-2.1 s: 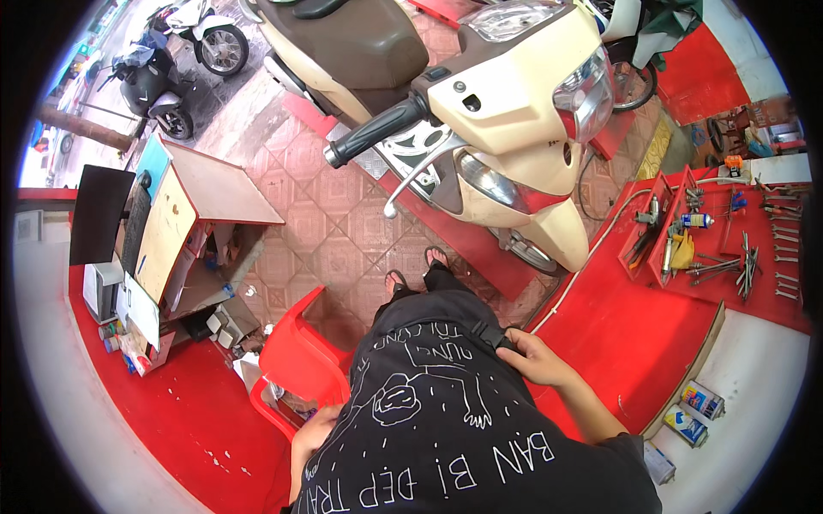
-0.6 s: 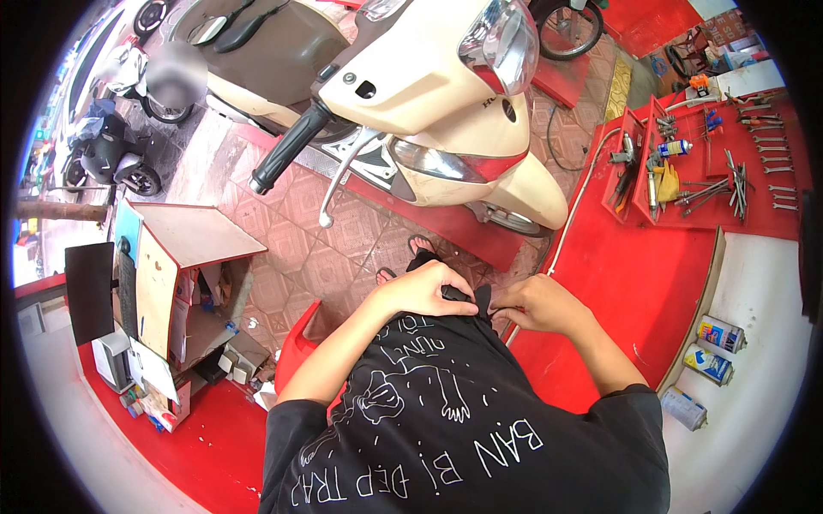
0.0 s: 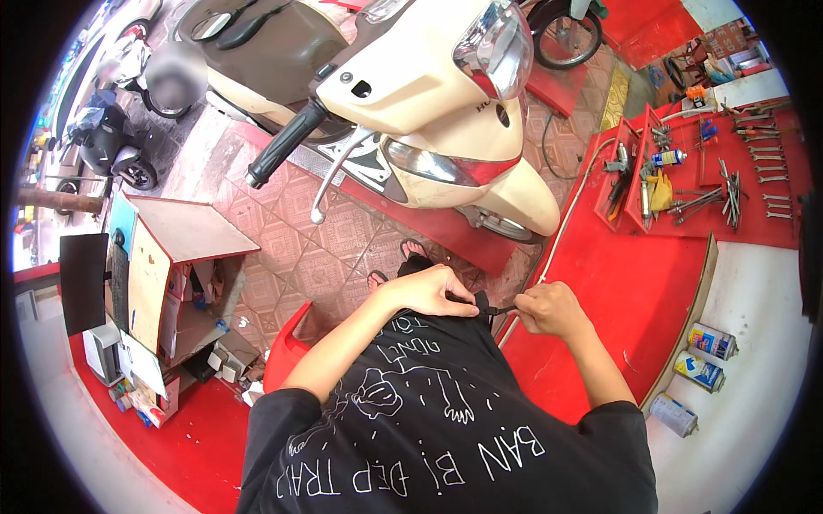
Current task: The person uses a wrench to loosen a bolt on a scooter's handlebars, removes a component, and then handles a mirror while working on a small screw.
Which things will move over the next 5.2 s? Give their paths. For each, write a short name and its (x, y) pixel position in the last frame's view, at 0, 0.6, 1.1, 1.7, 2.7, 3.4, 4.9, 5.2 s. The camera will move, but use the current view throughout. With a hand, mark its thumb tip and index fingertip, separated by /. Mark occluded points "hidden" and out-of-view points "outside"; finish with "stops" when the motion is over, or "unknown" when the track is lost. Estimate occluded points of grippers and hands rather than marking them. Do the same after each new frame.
left hand: (470, 314)/(472, 310) (469, 309)/(470, 304) (486, 310)/(487, 299) (456, 306)/(470, 291) (408, 306)/(401, 300) (359, 366)/(368, 344) (319, 295)/(317, 288) (326, 310)/(325, 306)
right hand: (515, 311)/(531, 310) (519, 296)/(528, 295) (508, 303)/(513, 298) (466, 305)/(467, 296) (443, 303)/(440, 292) (453, 287)/(446, 285) (405, 323)/(400, 314) (439, 330)/(435, 312)

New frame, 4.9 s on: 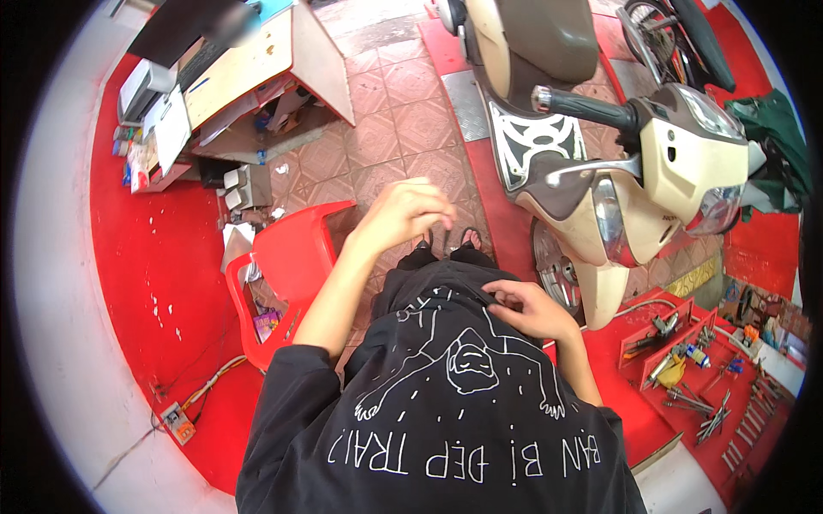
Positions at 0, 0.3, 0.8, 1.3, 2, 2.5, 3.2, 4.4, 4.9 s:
left hand: (442, 223)/(448, 216) (426, 238)/(428, 234) (505, 311)/(510, 302) (517, 311)/(519, 303) (522, 299)/(526, 300) (514, 286)/(523, 283) (495, 268)/(500, 264) (461, 275)/(463, 271) (423, 308)/(436, 300)
right hand: (490, 308)/(486, 297) (508, 336)/(512, 318) (534, 303)/(522, 302) (530, 302)/(525, 300) (534, 296)/(525, 298) (531, 297)/(525, 301) (519, 287)/(517, 291) (459, 303)/(461, 297) (471, 275)/(471, 286)

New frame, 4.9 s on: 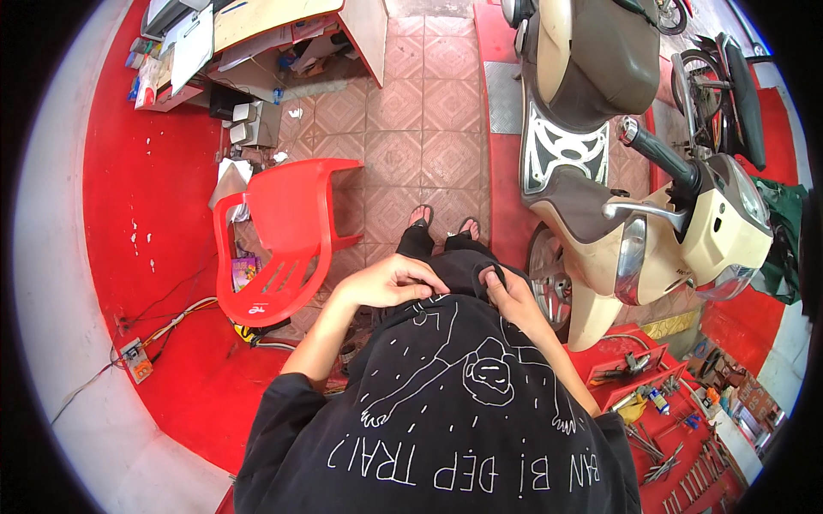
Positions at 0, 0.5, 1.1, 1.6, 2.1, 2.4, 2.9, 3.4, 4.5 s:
left hand: (429, 297)/(445, 292) (417, 285)/(421, 283) (391, 273)/(396, 274) (338, 273)/(345, 274) (350, 279)/(351, 278) (365, 308)/(365, 302) (415, 289)/(426, 284) (354, 336)/(365, 319) (356, 314)/(368, 313)
right hand: (486, 274)/(481, 284) (475, 288)/(471, 284) (474, 288)/(469, 296) (480, 306)/(467, 296) (485, 311)/(474, 291) (519, 324)/(512, 304) (521, 330)/(499, 306) (514, 329)/(502, 312) (528, 329)/(515, 310)

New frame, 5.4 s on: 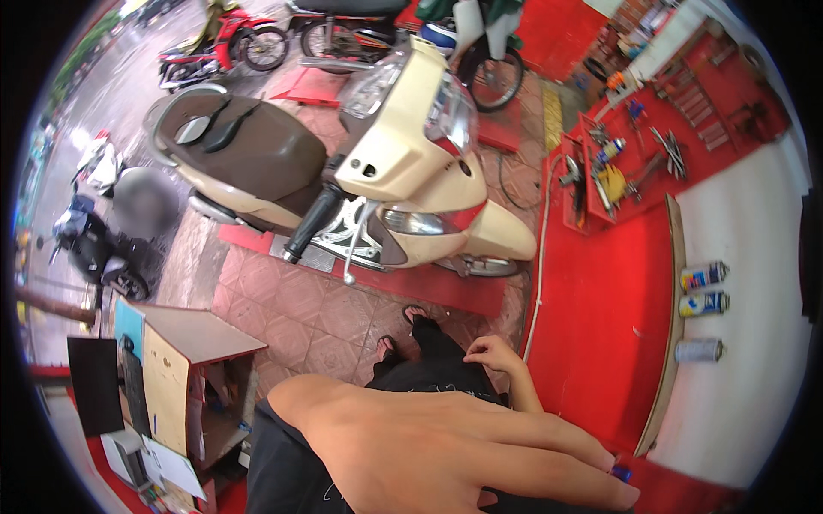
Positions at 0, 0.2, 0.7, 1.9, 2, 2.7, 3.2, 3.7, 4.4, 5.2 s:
silver combination wrench: hidden hidden hidden hidden hidden (680, 89) (675, 90) (677, 59) (405, 335) (212, 251)
left hand: outside outside (504, 377)/(535, 362) (568, 289)/(572, 275) (572, 288)/(576, 275) (582, 285)/(586, 272) (580, 293)/(583, 278) (579, 294)/(582, 278) (351, 319)/(352, 299) (206, 272)/(217, 267)
right hand: (463, 362)/(468, 357) (495, 372)/(492, 381) (501, 380)/(505, 384) (654, 119)/(659, 115) (659, 113)/(665, 110) (661, 96)/(672, 91) (661, 88)/(661, 86) (666, 70)/(664, 68) (446, 321)/(438, 322) (208, 261)/(210, 259)

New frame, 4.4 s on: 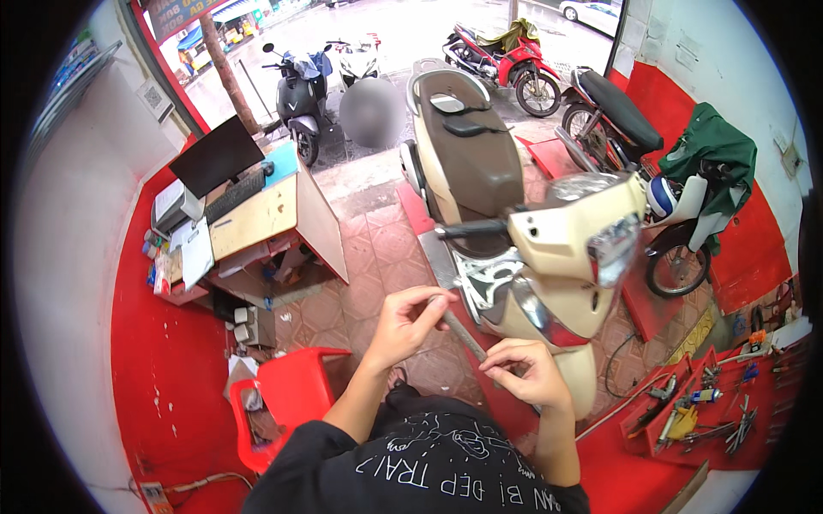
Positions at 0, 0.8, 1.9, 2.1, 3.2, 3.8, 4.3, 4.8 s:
silver combination wrench: (464, 335) (406, 181) (439, 124) (445, 123) (491, 304) (493, 292) (514, 280) (523, 274)
small metal mirror bolt: hidden hidden (459, 116) (461, 110) (544, 232) (538, 239) stops
left hand: (445, 299)/(458, 291) (384, 190)/(394, 195) (460, 114)/(463, 115) (463, 110)/(465, 108) (531, 232)/(550, 228) (534, 247)/(548, 248) stops
right hand: (490, 369)/(484, 364) (397, 184)/(398, 184) (436, 139)/(442, 141) (438, 139)/(449, 139) (470, 322)/(499, 319) (474, 308)/(500, 308) (496, 297)/(518, 298) (506, 296)/(529, 293)

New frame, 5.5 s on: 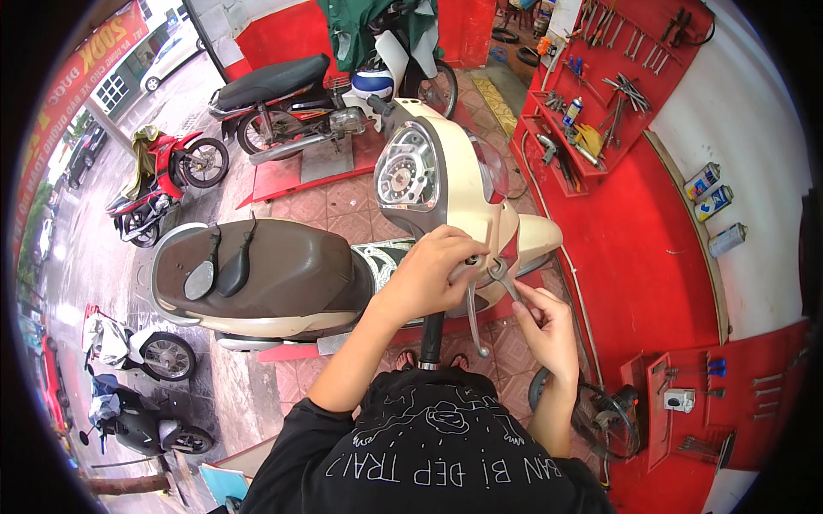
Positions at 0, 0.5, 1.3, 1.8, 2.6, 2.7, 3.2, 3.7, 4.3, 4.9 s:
silver combination wrench: (511, 288) (509, 290) (513, 259) (505, 248) (467, 320) (454, 318) (473, 212) (503, 237) (498, 224) (500, 248)
left hand: (473, 266)/(485, 255) (471, 268)/(483, 243) (476, 267)/(474, 232) (478, 268)/(467, 247) (475, 286)/(476, 256) (472, 284)/(475, 256) (483, 265)/(475, 241) (475, 267)/(476, 244) (480, 267)/(476, 244) (463, 263)/(483, 243)
right hand: (515, 309)/(515, 285) (512, 308)/(512, 284) (524, 271)/(508, 251) (519, 256)/(499, 244) (476, 313)/(459, 299) (478, 312)/(457, 299) (469, 234)/(474, 222) (497, 239)/(492, 230) (502, 219)/(497, 223) (491, 253)/(479, 238)

